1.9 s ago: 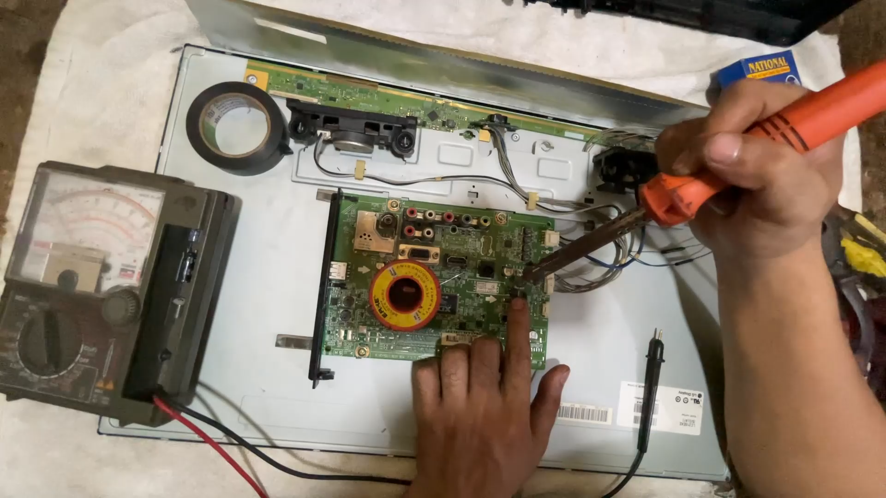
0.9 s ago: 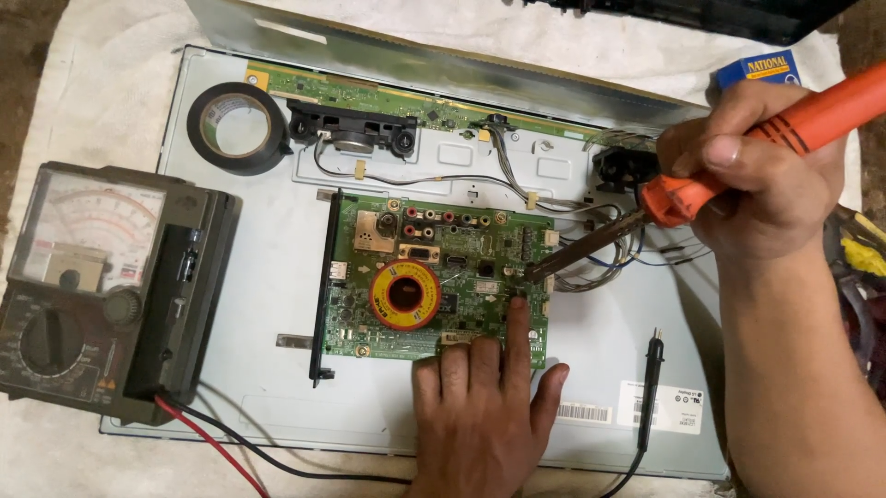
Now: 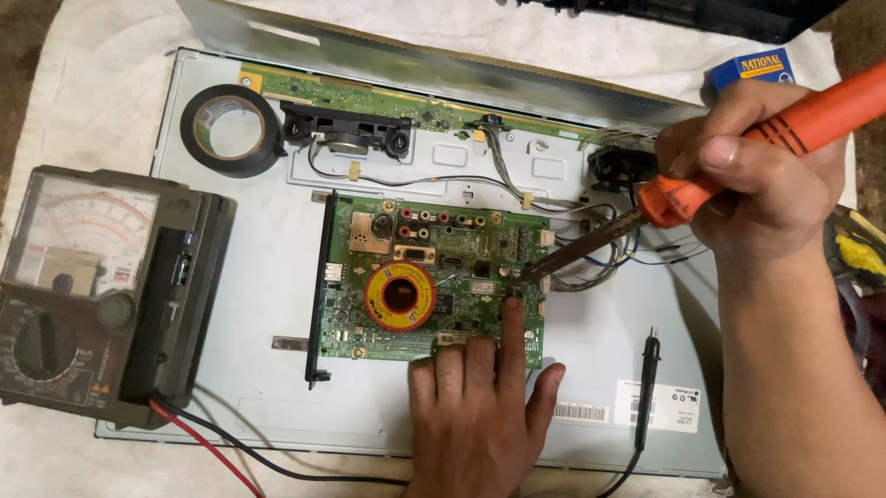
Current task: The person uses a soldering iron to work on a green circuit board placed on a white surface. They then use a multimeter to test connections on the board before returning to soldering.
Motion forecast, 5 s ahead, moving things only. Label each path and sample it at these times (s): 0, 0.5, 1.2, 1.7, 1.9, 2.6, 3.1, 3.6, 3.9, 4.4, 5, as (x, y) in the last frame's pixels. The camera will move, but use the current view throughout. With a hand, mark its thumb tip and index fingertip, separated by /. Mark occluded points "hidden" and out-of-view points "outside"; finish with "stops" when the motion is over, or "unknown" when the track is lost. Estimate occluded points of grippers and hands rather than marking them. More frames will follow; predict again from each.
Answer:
orange-handled soldering iron: (695, 190) (694, 189) (698, 186) (728, 173) (728, 174) outside (824, 454) (663, 357) outside outside (582, 483)
red and yellow solder spool: (400, 296) (400, 296) (400, 296) (400, 296) (400, 296) (400, 296) (550, 374) (452, 280) (468, 281) hidden hidden
left hand: (562, 363)/(512, 301) (560, 363)/(510, 301) (560, 364)/(511, 299) (558, 364)/(508, 329) (558, 366)/(510, 330) (474, 341)/(402, 250) (615, 433)/(605, 390) (481, 299)/(455, 285) (447, 269)/(469, 247) (446, 281)/(460, 283) (442, 275)/(454, 284)
right hand: (714, 154)/(715, 171) (712, 157)/(712, 163) (725, 150)/(724, 163) (771, 127)/(764, 147) (766, 127)/(751, 139) outside outside/(774, 461) (636, 403)/(647, 366) (726, 488)/(702, 436) outside outside/(607, 484)

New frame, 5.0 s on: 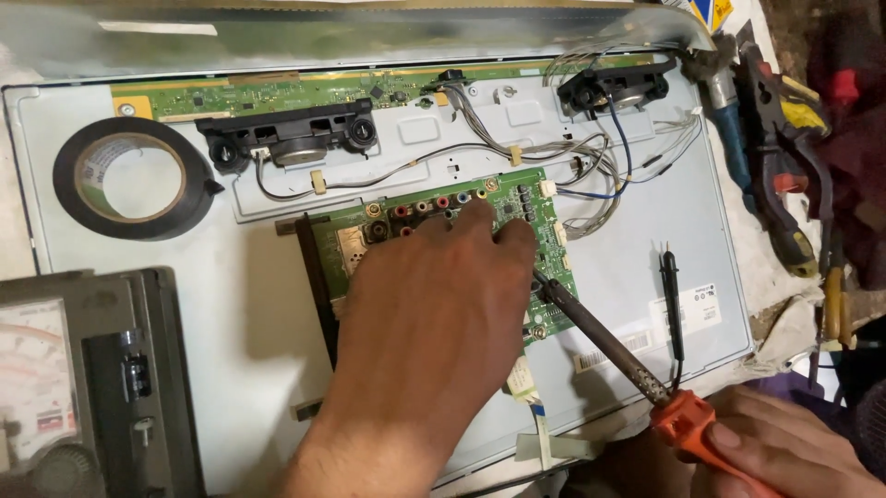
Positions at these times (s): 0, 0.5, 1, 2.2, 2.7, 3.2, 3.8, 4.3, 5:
orange-handled soldering iron: (684, 423) (679, 425) (692, 427) (680, 422) (688, 420) (688, 419) (689, 421) (687, 416) (704, 426)
red and yellow solder spool: hidden hidden (526, 289) (499, 253) (514, 281) (514, 286) (515, 283) (512, 283) (502, 279)
left hand: (476, 272)/(489, 276) (477, 274)/(494, 264) (497, 270)/(518, 234) (493, 264)/(509, 264) (505, 259)/(510, 274) (502, 268)/(519, 266) (502, 263)/(522, 259) (496, 263)/(509, 270) (489, 272)/(507, 246)
right hand: (711, 456)/(710, 415) (686, 464)/(700, 422) (712, 468)/(712, 433) (706, 463)/(693, 420) (708, 466)/(706, 426) (710, 465)/(702, 424) (713, 474)/(710, 430) (708, 466)/(704, 422) (721, 473)/(718, 435)

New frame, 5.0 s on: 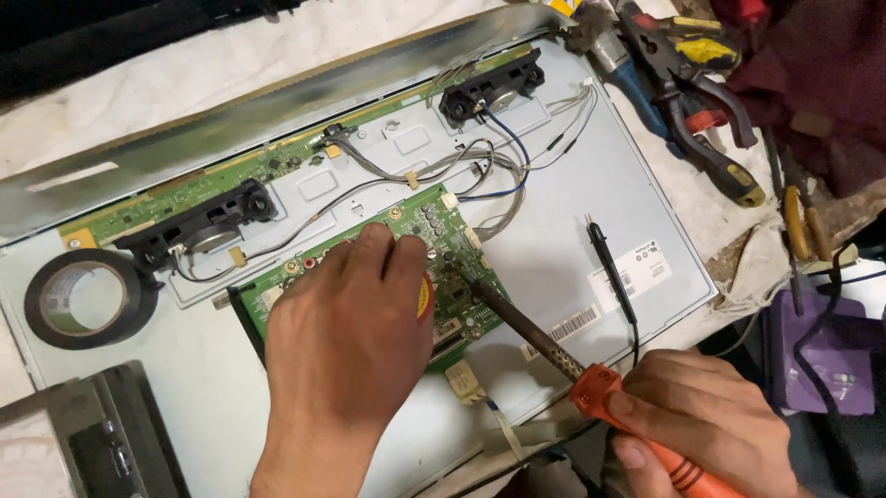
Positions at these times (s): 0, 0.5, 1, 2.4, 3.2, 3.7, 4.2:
orange-handled soldering iron: (598, 391) (605, 398) (583, 405) (584, 418) (579, 412) (594, 407) (590, 396)
red and yellow solder spool: (421, 295) (413, 293) (425, 295) (421, 297) (421, 295) (422, 294) (417, 265)
left hand: (399, 294)/(402, 268) (399, 288)/(395, 277) (394, 296)/(404, 267) (383, 287)/(398, 262) (387, 283)/(400, 251) (389, 283)/(399, 257) (413, 280)/(424, 267)
right hand: (617, 433)/(611, 398) (628, 437)/(619, 405) (608, 443)/(600, 409) (615, 454)/(601, 418) (599, 446)/(598, 415) (623, 447)/(617, 407) (615, 435)/(610, 401)

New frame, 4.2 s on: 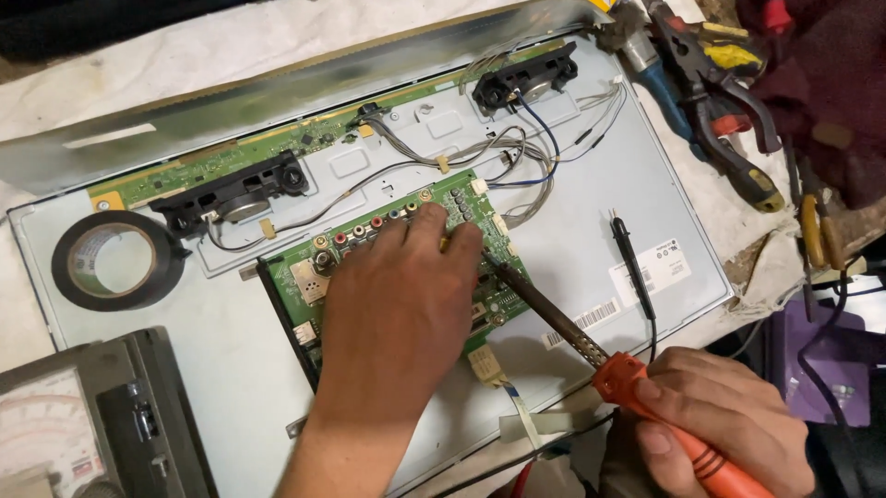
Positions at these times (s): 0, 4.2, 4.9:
orange-handled soldering iron: (622, 380) outside outside
red and yellow solder spool: (448, 246) (237, 365) (237, 365)
right hand: (646, 419)/(641, 386) (795, 135)/(794, 90) (776, 453)/(743, 441)

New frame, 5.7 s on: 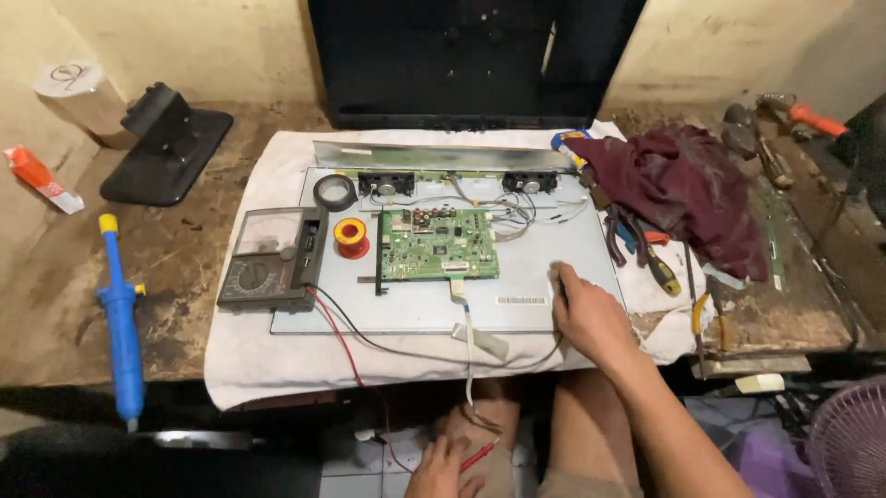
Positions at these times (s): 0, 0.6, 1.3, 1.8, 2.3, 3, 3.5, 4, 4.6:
black multimeter probe: (556, 284) (566, 368) (514, 219) stops
red multimeter probe: (478, 455) (455, 340) (416, 141) (440, 187) (446, 207) stops
right hand: (560, 297)/(559, 269) (549, 364)/(553, 354) (491, 214)/(489, 210) stops

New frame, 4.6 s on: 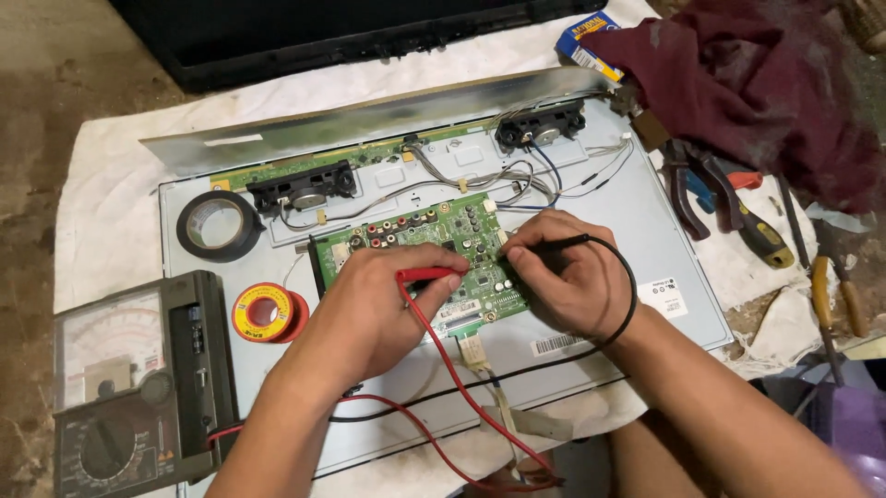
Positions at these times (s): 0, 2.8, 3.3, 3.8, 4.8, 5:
orange-handled soldering iron: hidden hidden hidden hidden (569, 250) (561, 269)
red and yellow solder spool: (267, 314) (267, 314) (276, 351) (290, 409) (322, 384) (328, 404)
left hand: (452, 278)/(469, 265) outside (258, 343)/(255, 264) (260, 422)/(287, 364) (325, 370)/(297, 323) (340, 390)/(308, 333)

